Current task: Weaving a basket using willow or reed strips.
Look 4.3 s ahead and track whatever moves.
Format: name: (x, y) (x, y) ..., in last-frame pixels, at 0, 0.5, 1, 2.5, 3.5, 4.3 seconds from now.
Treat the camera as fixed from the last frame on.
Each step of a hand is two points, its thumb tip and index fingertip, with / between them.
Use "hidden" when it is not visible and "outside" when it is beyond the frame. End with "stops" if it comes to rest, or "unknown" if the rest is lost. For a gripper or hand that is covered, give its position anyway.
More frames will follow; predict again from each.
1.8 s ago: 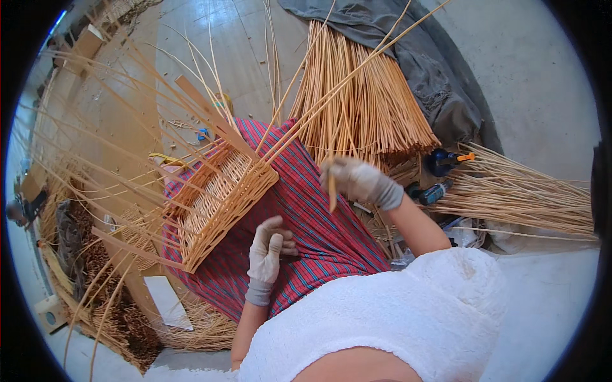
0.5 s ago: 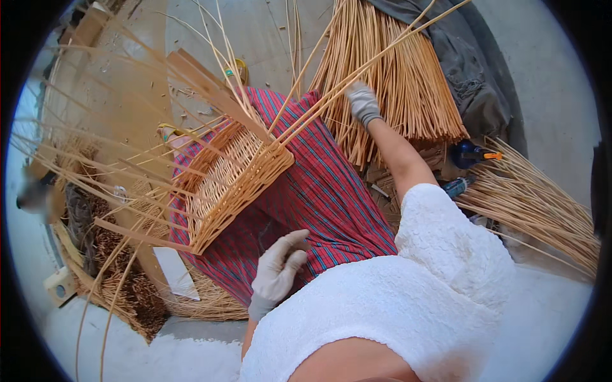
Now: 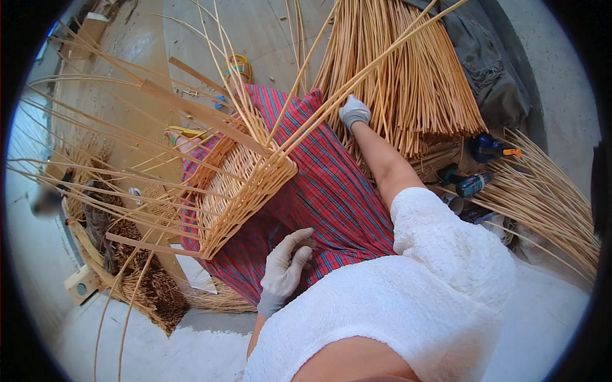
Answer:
partly woven willow basket: (241, 189) (241, 189) (241, 189) (221, 200) (232, 182) (231, 179)
long willow strip: (360, 76) (370, 79) (308, 188) (274, 335) (265, 157) (283, 137)
left hand: (307, 248)/(309, 232) (295, 248)/(297, 232) (259, 272)/(261, 266) (177, 242)/(182, 226) (226, 230)/(211, 225) (216, 219)/(213, 227)
right hand: (342, 106)/(351, 104) (374, 107)/(367, 106) (288, 201)/(287, 215) (231, 305)/(236, 304) (236, 207)/(238, 201) (244, 188)/(243, 191)

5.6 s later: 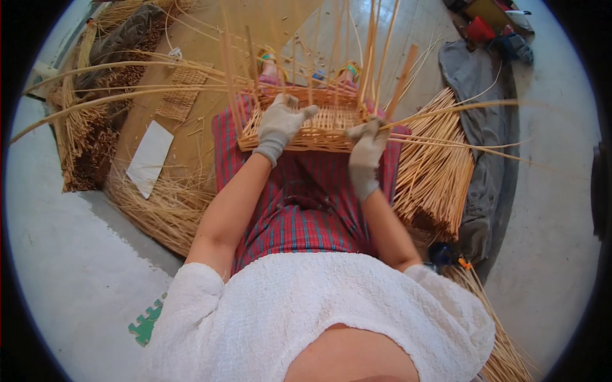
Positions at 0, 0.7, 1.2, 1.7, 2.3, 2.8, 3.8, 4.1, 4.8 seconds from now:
partly woven willow basket: (311, 122) (311, 124) (314, 123) (309, 118) (293, 76) (310, 106) (355, 115) (355, 121) (417, 122)
long willow strip: (430, 113) (387, 67) (457, 125) (455, 123) hidden hidden hidden hidden hidden
left hand: (309, 108)/(290, 99) (342, 118)/(340, 128) (349, 109)/(328, 91) (345, 144)/(359, 111) (326, 85)/(300, 43) (371, 145)/(357, 91) (390, 158)/(417, 133) (393, 162)/(420, 138) (425, 174)/(457, 167)
right hand: (374, 121)/(370, 117) (369, 72)/(378, 53) (415, 133)/(413, 127) (385, 163)/(378, 168) (392, 159)/(385, 162) (440, 65)/(442, 51) (408, 74)/(403, 72) (404, 84)/(401, 83) (444, 138)/(444, 138)

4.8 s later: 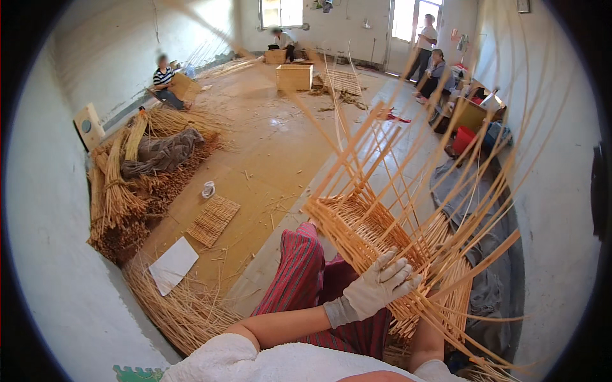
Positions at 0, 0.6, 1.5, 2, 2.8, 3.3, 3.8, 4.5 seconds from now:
partly woven willow basket: (382, 250) (392, 240) (310, 223) (339, 226) (333, 233) (302, 254) (306, 251) (310, 254)
left hand: (395, 289)/(421, 275) (387, 257)/(404, 226) (269, 214)/(267, 203) (305, 206)/(303, 207) (301, 213)/(301, 214) (272, 238)/(268, 230) (284, 268)/(290, 243) (287, 269)/(295, 249)
right hand: (431, 259)/(432, 260) (445, 253)/(449, 255) (345, 189)/(360, 192) (376, 198)/(389, 198) (374, 203)/(383, 207) (345, 230)/(357, 226) (322, 268)/(325, 236) (319, 279)/(326, 249)

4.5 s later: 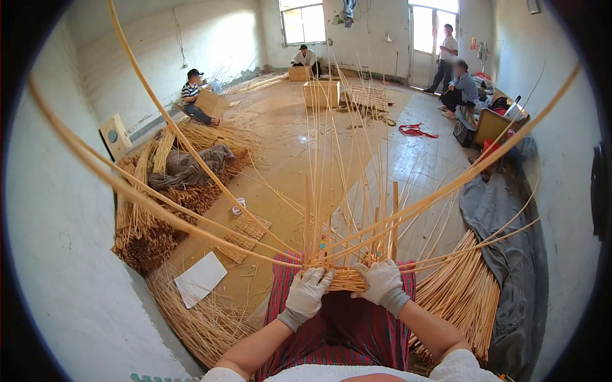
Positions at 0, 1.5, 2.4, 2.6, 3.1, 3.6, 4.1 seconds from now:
partly woven willow basket: (346, 275) (339, 279) (355, 254) (354, 256) (344, 256) (328, 261) (327, 261)
small blue tape measure: (405, 277) (405, 277) (405, 277) (405, 277) (405, 277) (405, 277) (396, 290)
left hand: (323, 290)/(332, 270) (301, 284)/(290, 269) (327, 232)/(327, 228) (331, 235)/(330, 236) (294, 248)/(296, 235) (285, 238)/(283, 235) (295, 243)/(292, 238)
right hand: (354, 299)/(361, 270) (364, 295)/(371, 263) (386, 232)/(397, 228) (388, 235)/(398, 235) (372, 257)/(376, 246) (388, 299)/(390, 295) (395, 293)/(400, 290)

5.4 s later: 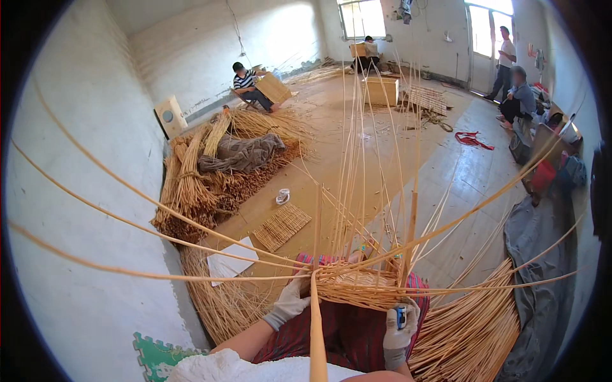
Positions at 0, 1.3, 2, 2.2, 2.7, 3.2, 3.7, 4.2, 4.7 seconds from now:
small blue tape measure: (401, 317) (333, 336) (431, 298) (382, 271) (452, 222) (447, 224) (427, 227) (438, 228) (432, 228)
left hand: (321, 299)/(316, 271) (315, 284)/(322, 280) (333, 244)/(338, 245) (330, 235)/(337, 230) (330, 206)/(332, 203) (328, 206)/(333, 197) (330, 209)/(338, 205) (325, 207)/(334, 201) (328, 206)/(337, 200)
right hand: (390, 310)/(397, 305) (317, 341)/(322, 332) (422, 293)/(426, 286) (369, 270)/(382, 252) (444, 220)/(452, 217) (443, 223)/(448, 221) (418, 228)/(425, 215) (430, 231)/(437, 221) (427, 229)/(434, 218)

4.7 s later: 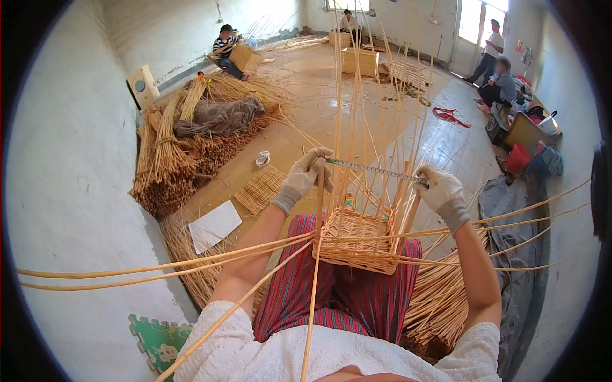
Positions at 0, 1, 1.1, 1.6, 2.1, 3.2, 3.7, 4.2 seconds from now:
small blue tape measure: (424, 182) (430, 191) (405, 241) (373, 324) stops
left hand: (324, 160)/(332, 155) (309, 163)/(313, 155) (293, 194)/(297, 190) (342, 258)/(333, 232) (342, 243)/(334, 224) (348, 240)/(346, 246) stops
right hand: (418, 184)/(423, 174) (425, 191)/(431, 191) (395, 247)/(405, 240) (395, 260)/(389, 247) (352, 188)/(358, 169) (338, 196)/(344, 171) (357, 224)/(355, 216) (408, 260)/(408, 251)

